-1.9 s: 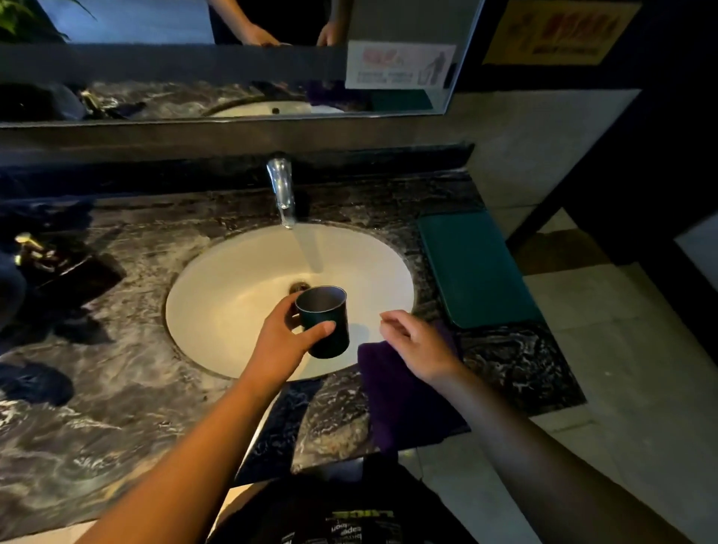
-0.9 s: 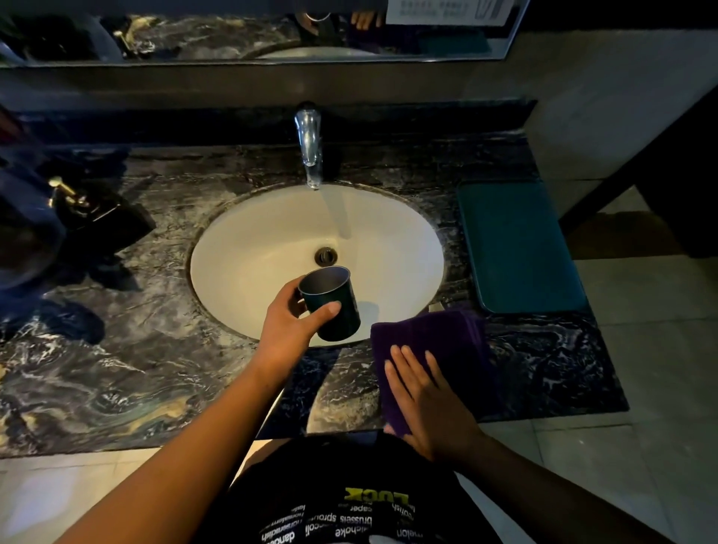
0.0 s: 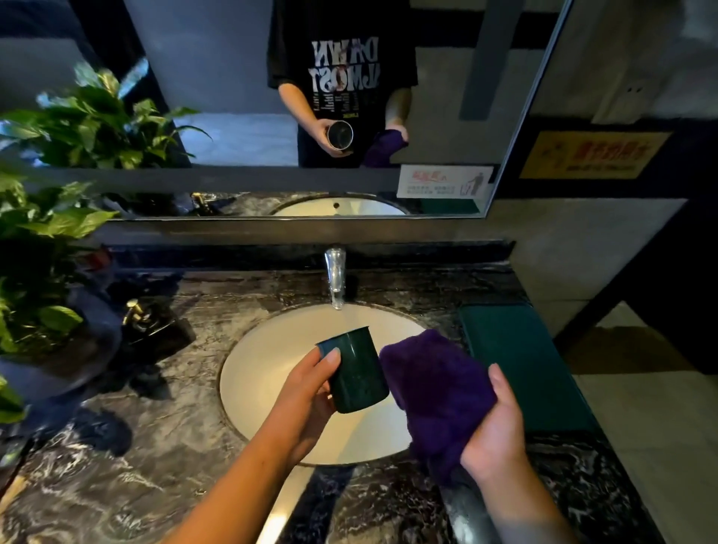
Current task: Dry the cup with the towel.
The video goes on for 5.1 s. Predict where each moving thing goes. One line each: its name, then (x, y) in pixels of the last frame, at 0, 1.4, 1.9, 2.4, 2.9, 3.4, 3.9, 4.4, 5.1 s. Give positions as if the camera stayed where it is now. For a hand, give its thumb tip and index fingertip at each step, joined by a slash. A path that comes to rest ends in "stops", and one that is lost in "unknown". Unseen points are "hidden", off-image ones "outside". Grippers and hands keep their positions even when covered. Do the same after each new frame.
dark green metal cup: (355, 369) (342, 367) (339, 367) (335, 374) (347, 366) (339, 353) (349, 364) (342, 363) (355, 361)
purple towel: (438, 395) (367, 375) (364, 376) (355, 384) (366, 375) (354, 376) (361, 382) (359, 390) (375, 381)
left hand: (344, 351)/(354, 341) (348, 339)/(358, 333) (325, 331)/(361, 336) (315, 337)/(356, 341) (321, 332)/(323, 334) (366, 353)/(344, 328) (368, 358)/(365, 339) (344, 349)/(366, 334) (339, 345)/(329, 333)
right hand: (486, 365)/(438, 355) (384, 334)/(338, 330) (386, 339)/(345, 330) (380, 347)/(343, 345) (392, 340)/(353, 330) (382, 348)/(351, 337) (390, 342)/(353, 340) (387, 346)/(347, 344) (407, 346)/(372, 334)

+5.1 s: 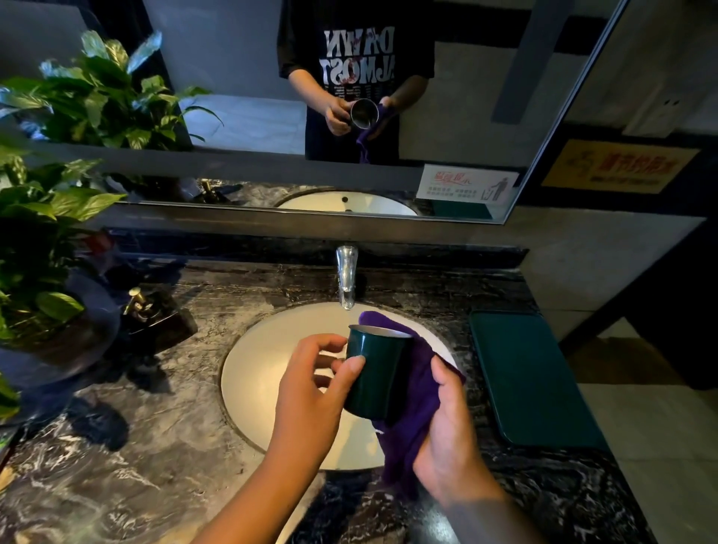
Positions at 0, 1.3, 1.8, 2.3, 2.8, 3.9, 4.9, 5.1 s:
dark green metal cup: (375, 371) (371, 372) (386, 371) (372, 350) (373, 355) (352, 388) (347, 410) (335, 411)
purple towel: (412, 404) (404, 413) (417, 413) (405, 403) (403, 411) (410, 413) (399, 364) (403, 401)
left hand: (362, 355)/(349, 340) (383, 362)/(393, 344) (379, 366)/(359, 324) (404, 368)/(379, 319) (409, 374)/(390, 336) (362, 387)/(374, 352) (365, 419)/(370, 370) (356, 409)/(363, 384)
right hand: (429, 359)/(390, 342) (415, 356)/(371, 344) (436, 360)/(394, 344) (403, 365)/(382, 347) (418, 356)/(373, 351) (403, 375)/(384, 361) (390, 361)/(376, 342) (378, 377)/(358, 372)

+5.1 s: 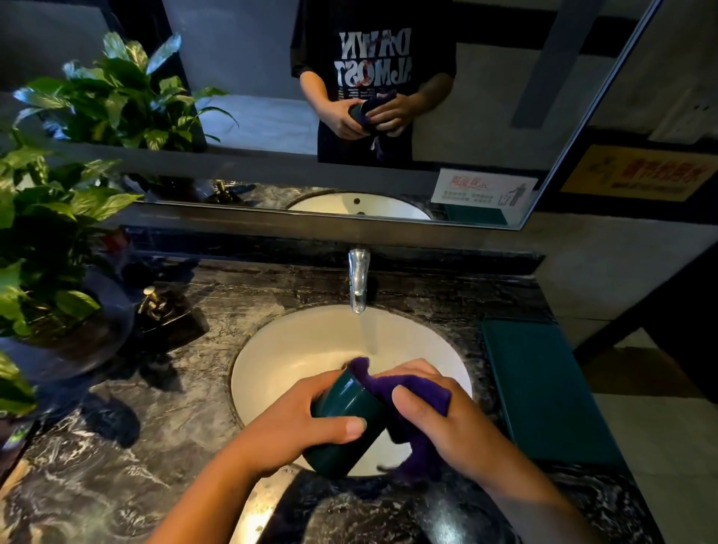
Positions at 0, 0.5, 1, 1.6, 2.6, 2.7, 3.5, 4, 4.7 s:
dark green metal cup: (347, 421) (359, 420) (376, 398) (370, 397) (385, 379) (380, 376) (378, 392) (381, 377) (375, 396)
purple towel: (417, 413) (412, 440) (400, 451) (404, 435) (426, 418) (425, 377) (379, 447) (418, 418) (375, 452)
left hand: (369, 420)/(376, 393) (384, 432)/(380, 401) (391, 434)/(392, 356) (356, 358)/(368, 370) (364, 333)/(381, 322) (356, 329)/(376, 343) (373, 358)/(366, 356) (349, 319)/(368, 338) (370, 360)/(361, 365)
right hand: (392, 388)/(371, 381) (381, 369)/(360, 406) (391, 355)/(370, 378) (391, 373)/(391, 389) (406, 350)/(400, 363) (398, 361)/(388, 373) (382, 364)/(361, 374) (402, 361)/(389, 367) (382, 365)/(366, 379)

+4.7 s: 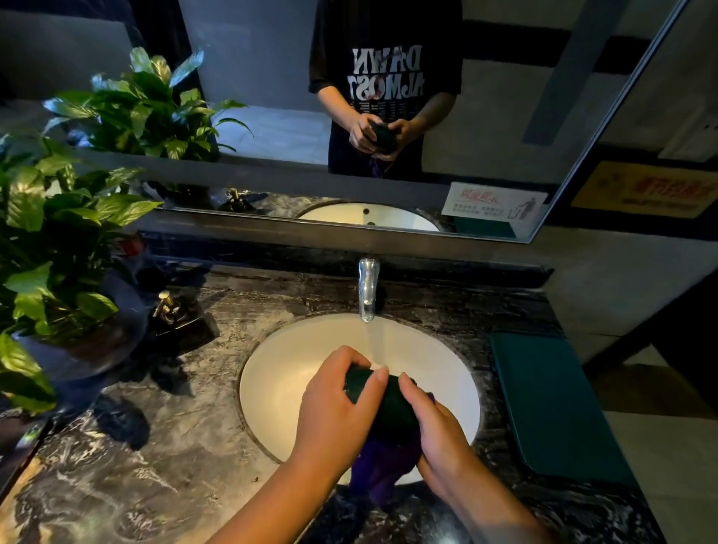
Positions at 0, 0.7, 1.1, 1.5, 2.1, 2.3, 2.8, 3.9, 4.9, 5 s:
dark green metal cup: (386, 405) (378, 419) (395, 422) (398, 429) (382, 424) (391, 421) (397, 439) (399, 432) (354, 444) (348, 439)
purple towel: (385, 461) (418, 424) (391, 486) (394, 504) (421, 440) (395, 475) (402, 515) (398, 500) (439, 428) (444, 420)
left hand: (382, 369)/(372, 373) (364, 356)/(382, 393) (387, 395)/(379, 392) (404, 413)/(396, 386) (374, 368)/(383, 395) (383, 370)/(378, 390) (403, 431)/(398, 391) (398, 401)/(386, 394) (340, 419)/(368, 427) (334, 417)/(362, 423)
right hand: (393, 374)/(375, 388) (388, 410)/(373, 414) (399, 404)/(382, 409) (406, 395)/(376, 400) (386, 414)/(372, 417) (387, 399)/(383, 402) (406, 402)/(380, 407) (406, 390)/(377, 400) (509, 375)/(433, 370) (523, 384)/(452, 366)

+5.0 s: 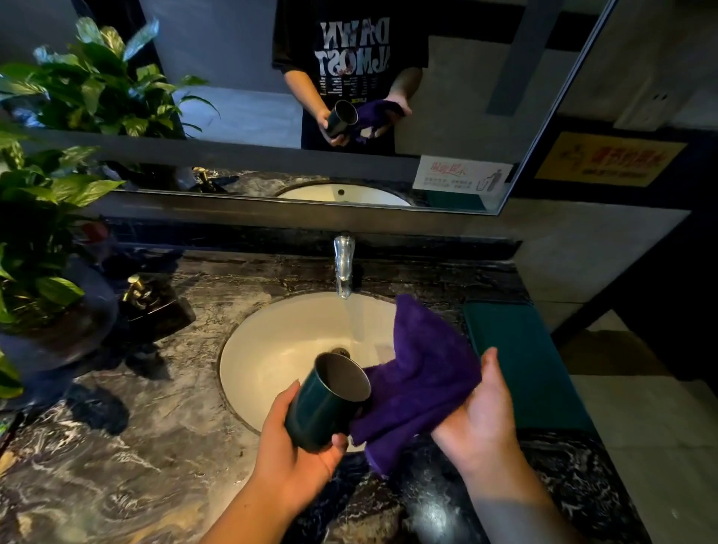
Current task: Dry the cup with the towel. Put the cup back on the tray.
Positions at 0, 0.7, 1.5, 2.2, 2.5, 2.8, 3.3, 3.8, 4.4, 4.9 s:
dark green metal cup: (326, 403) (328, 393) (341, 393) (361, 394) (375, 391) (366, 396) (365, 399) (365, 401) (405, 390) (435, 388)
purple towel: (417, 379) (428, 420) (458, 430) (473, 447) (472, 400) (436, 461) (436, 471) (442, 492) (438, 502) (438, 502)
left hand: (312, 383)/(340, 387) (316, 376)/(339, 369) (343, 383)/(355, 368) (342, 378)/(388, 382) (365, 381)/(381, 375) (351, 372)/(379, 375) (356, 386)/(379, 382) (355, 388)/(381, 386) (380, 362)/(416, 374) (441, 397)/(433, 359)
right hand: (489, 340)/(424, 330) (479, 395)/(446, 374) (497, 423)/(470, 401) (533, 419)/(487, 410) (442, 459)/(453, 405) (395, 522)/(422, 449) (398, 473)/(412, 426) (407, 507)/(419, 447) (415, 397)/(415, 350) (429, 407)/(435, 357)

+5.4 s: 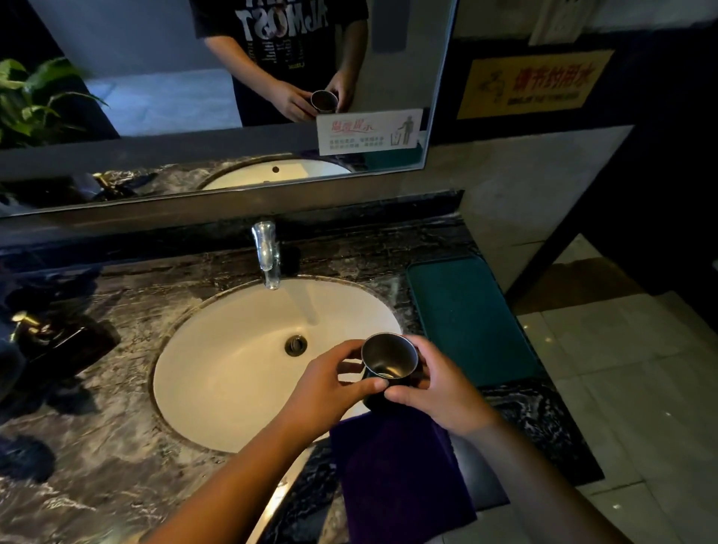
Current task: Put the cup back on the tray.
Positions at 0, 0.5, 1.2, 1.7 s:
dark green metal cup: (389, 367) (463, 315) (472, 297) (472, 299)
left hand: (388, 377)/(380, 342) (466, 332)/(449, 306) (475, 312)/(458, 287) (466, 321)/(442, 293)
right hand: (383, 394)/(389, 343) (464, 339)/(470, 307) (470, 314)/(476, 286) (476, 323)/(486, 303)

